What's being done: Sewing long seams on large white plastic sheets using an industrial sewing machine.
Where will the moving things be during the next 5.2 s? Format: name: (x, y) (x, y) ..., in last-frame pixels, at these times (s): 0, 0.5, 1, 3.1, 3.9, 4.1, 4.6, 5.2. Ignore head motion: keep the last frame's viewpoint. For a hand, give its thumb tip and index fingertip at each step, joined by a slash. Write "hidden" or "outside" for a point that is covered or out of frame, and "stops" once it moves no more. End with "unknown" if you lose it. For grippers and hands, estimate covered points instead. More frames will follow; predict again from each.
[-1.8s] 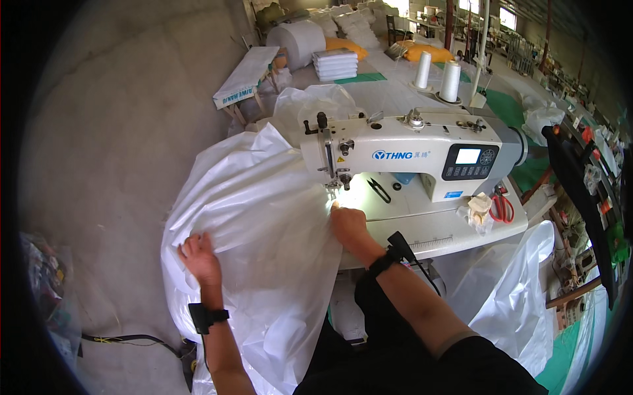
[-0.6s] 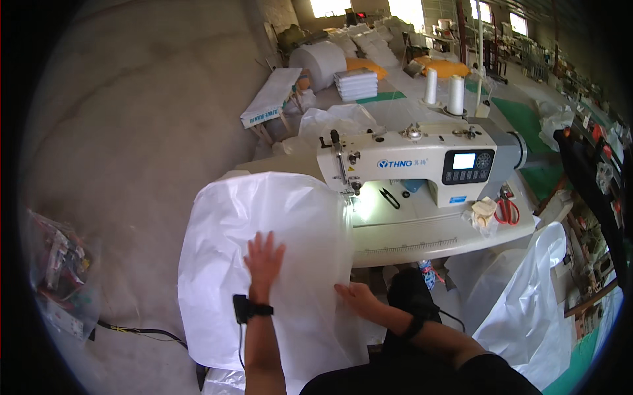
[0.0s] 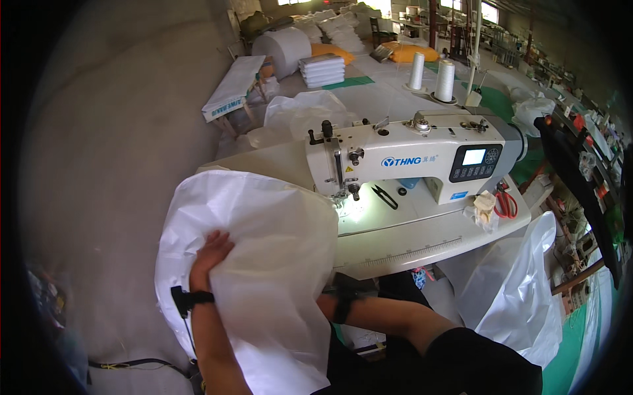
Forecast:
large white plastic sheet: (255, 267) (249, 249) (264, 282) (266, 288) (271, 280) (268, 276) (280, 278) (273, 298)
left hand: (236, 245)/(230, 232) (217, 229)/(218, 226) (228, 258)/(220, 249) (220, 341)/(198, 337) (238, 278)/(231, 272) (232, 258)/(227, 253) (255, 262)/(250, 254) (360, 327)/(356, 322)
right hand: (285, 296)/(286, 283) (289, 263)/(297, 251) (324, 344)/(313, 339) (298, 378)/(279, 377) (334, 344)/(326, 335) (337, 361)/(328, 361) (351, 327)/(348, 323) (354, 303)/(348, 304)

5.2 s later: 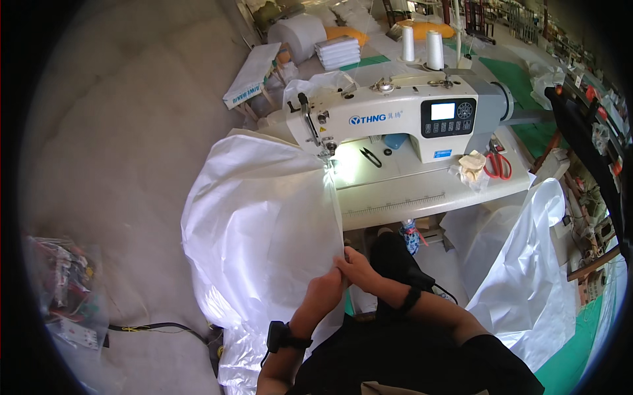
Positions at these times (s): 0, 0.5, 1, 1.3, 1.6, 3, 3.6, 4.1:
large white plastic sheet: (267, 247) (269, 243) (266, 239) (267, 237) (265, 234) (262, 234) (259, 242) (253, 255)
left hand: (342, 277)/(340, 273) (249, 231)/(249, 204) (334, 269)/(335, 271) (350, 273)/(346, 276) (363, 257)/(356, 260) (328, 183)/(331, 178) (334, 262)/(330, 257) (302, 265)/(301, 266)
right hand: (340, 256)/(336, 258) (332, 267)/(325, 270) (337, 268)/(336, 269) (344, 220)/(350, 219) (339, 180)/(346, 179) (336, 191)/(339, 190) (340, 294)/(337, 293) (293, 349)/(286, 347)

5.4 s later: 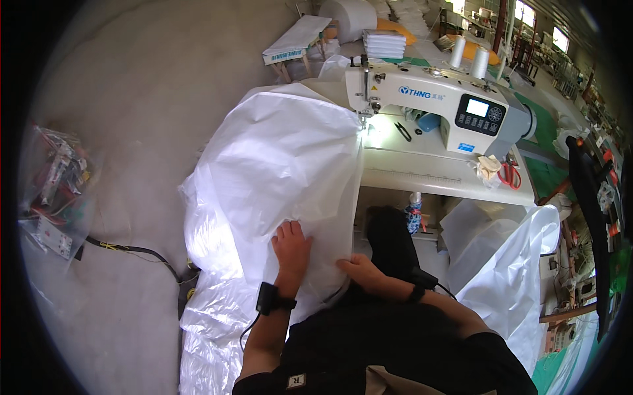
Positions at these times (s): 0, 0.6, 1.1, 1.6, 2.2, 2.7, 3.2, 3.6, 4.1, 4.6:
large white plastic sheet: (269, 207) (274, 198) (272, 198) (273, 189) (277, 194) (280, 195) (276, 187) (275, 184) (276, 176) (279, 163)
left hand: (308, 235)/(299, 227) (309, 280)/(304, 279) (334, 251)/(332, 245) (329, 248)/(319, 253) (347, 267)/(344, 263) (328, 257)/(328, 239) (347, 246)/(337, 248) (354, 243)/(348, 244) (349, 226)/(345, 225) (349, 204)/(348, 201)
right hand: (338, 263)/(333, 267) (329, 270)/(327, 276) (327, 283)/(331, 289) (323, 228)/(322, 234) (345, 226)/(341, 223) (343, 238)/(336, 237) (342, 270)/(341, 273) (361, 163)/(366, 157) (357, 186)/(365, 167) (355, 185)/(363, 168)

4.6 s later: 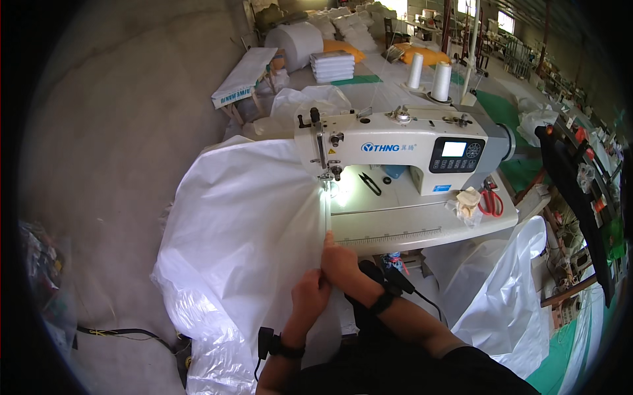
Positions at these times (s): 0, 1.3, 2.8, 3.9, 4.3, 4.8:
large white plastic sheet: (242, 247) (252, 231) (242, 232) (247, 258) (239, 257) (238, 260)
left hand: (326, 279)/(324, 275) (249, 252)/(238, 241) (208, 234)/(208, 223) (263, 239)/(251, 228) (300, 255)/(283, 235) (272, 276)/(275, 265)
right hand: (328, 253)/(333, 232) (332, 274)/(333, 276) (261, 309)/(253, 303) (306, 316)/(302, 308) (336, 357)/(330, 355) (306, 276)/(305, 277)

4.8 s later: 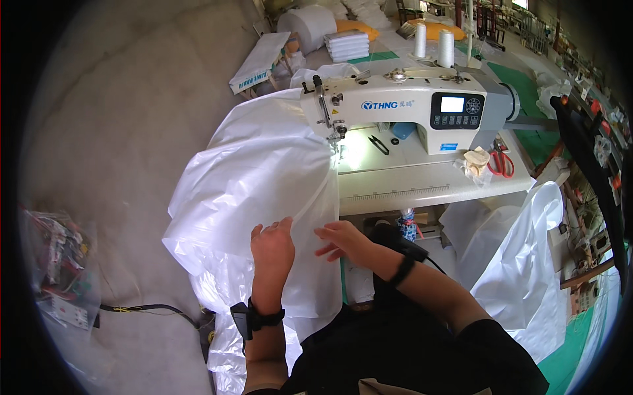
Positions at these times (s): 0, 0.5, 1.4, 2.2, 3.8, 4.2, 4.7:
left hand: (283, 230)/(286, 220) (295, 237)/(293, 235) (300, 236)/(299, 234) (309, 257)/(312, 257) (327, 264)/(326, 269) (338, 262)/(334, 266) (341, 235)/(342, 240)
right hand: (316, 232)/(316, 235) (320, 324)/(310, 319) (305, 262)/(312, 261) (285, 326)/(278, 323) (340, 330)/(332, 327) (339, 202)/(343, 178) (341, 205)/(347, 186)

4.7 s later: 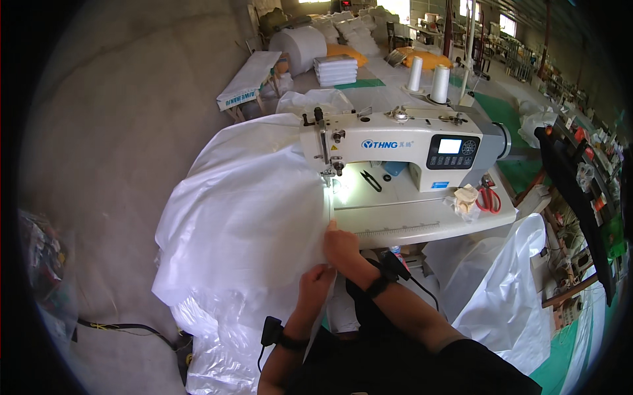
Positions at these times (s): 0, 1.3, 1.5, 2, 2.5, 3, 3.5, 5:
large white plastic sheet: (247, 242) (260, 226) (262, 224) (249, 231) (237, 242) (247, 239) (251, 245) (244, 233)
left hand: (332, 271)/(332, 275) (254, 220)/(247, 204) (252, 217)/(248, 202) (195, 227)/(195, 215) (228, 360)/(236, 350) (370, 299)/(368, 290) (236, 232)/(224, 222) (224, 227)/(214, 220)
right hand: (331, 239)/(337, 220) (329, 209)/(331, 202) (330, 206)/(332, 197) (331, 207)/(332, 196) (329, 223)/(326, 228) (354, 280)/(357, 283) (322, 294)/(308, 303) (297, 321)/(293, 322)

